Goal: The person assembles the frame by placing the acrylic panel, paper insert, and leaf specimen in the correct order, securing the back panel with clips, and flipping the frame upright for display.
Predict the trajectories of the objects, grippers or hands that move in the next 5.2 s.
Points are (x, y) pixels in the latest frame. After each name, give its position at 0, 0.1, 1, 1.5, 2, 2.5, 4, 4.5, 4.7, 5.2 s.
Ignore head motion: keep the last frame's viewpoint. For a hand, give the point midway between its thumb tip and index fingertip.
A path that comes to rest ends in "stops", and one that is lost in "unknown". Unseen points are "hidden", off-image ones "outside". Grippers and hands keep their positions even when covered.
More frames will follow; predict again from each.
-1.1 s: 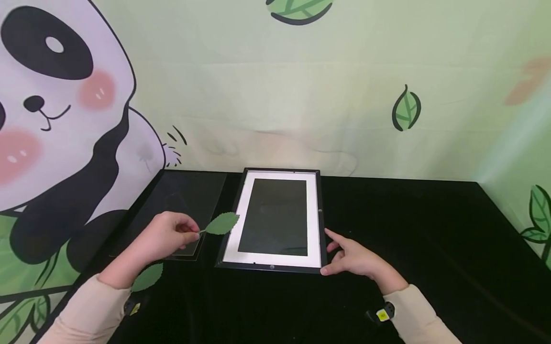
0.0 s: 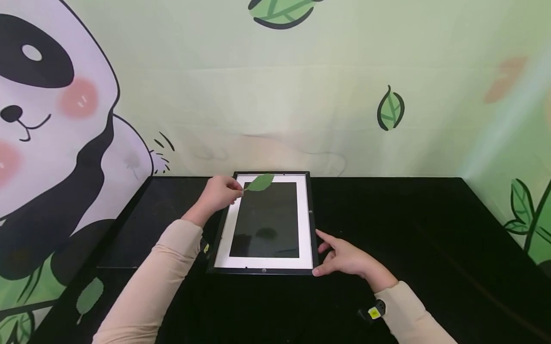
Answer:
green leaf: (260, 183) (263, 182) (266, 187) (268, 189) stops
left hand: (242, 192) (245, 191) (250, 191) (251, 194) (253, 195) (253, 195) (223, 191) (182, 216) (169, 231) (143, 271)

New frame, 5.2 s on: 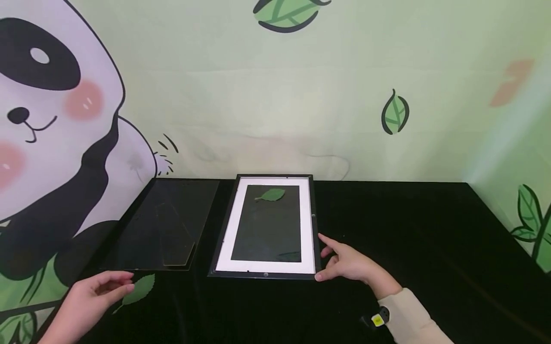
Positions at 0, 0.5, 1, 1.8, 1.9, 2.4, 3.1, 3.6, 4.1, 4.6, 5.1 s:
green leaf: (140, 289) (140, 289) (138, 290) (142, 298) (141, 300) (142, 287) (187, 246) (215, 233) (236, 219) (255, 212) (264, 208)
left hand: (145, 272) (139, 289) (132, 300) (129, 302) (129, 301) (129, 286) (170, 248) (197, 234) (217, 222) (236, 215) (245, 209)

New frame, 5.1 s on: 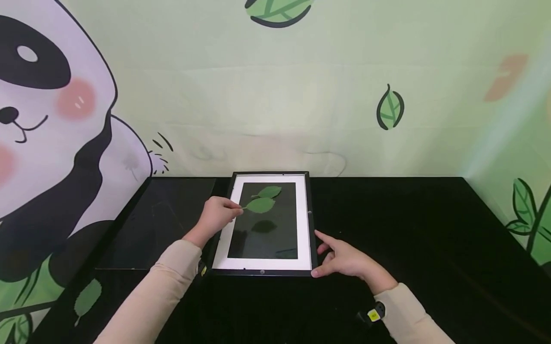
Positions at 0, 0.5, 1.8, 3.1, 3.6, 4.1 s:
left hand: (241, 208) (246, 205) (250, 208) (218, 199) (171, 214) (120, 239)

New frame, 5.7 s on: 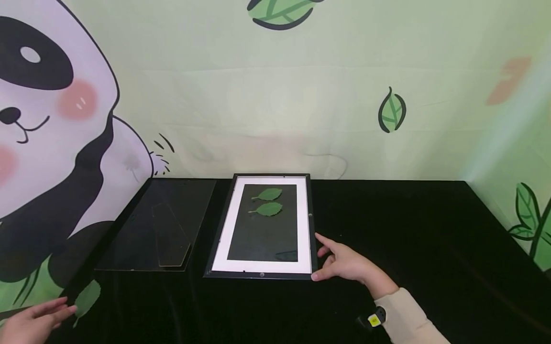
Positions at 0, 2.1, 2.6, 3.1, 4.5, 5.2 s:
green leaf: (87, 298) hidden hidden (97, 290) (201, 234) (245, 222)

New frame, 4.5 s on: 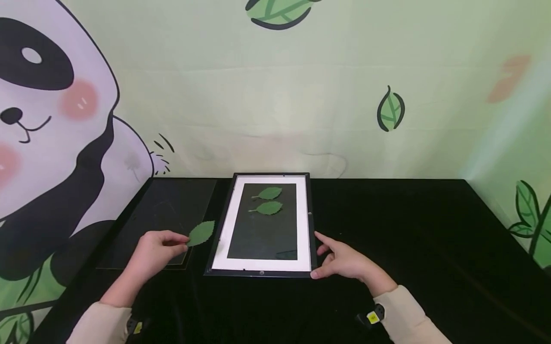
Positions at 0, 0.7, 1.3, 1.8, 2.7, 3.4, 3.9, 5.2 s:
green leaf: (201, 233) (245, 221) (260, 224) (264, 227) stops
left hand: (192, 239) (233, 224) (246, 225) (250, 227) (250, 229) (247, 222) (218, 212) (129, 225)

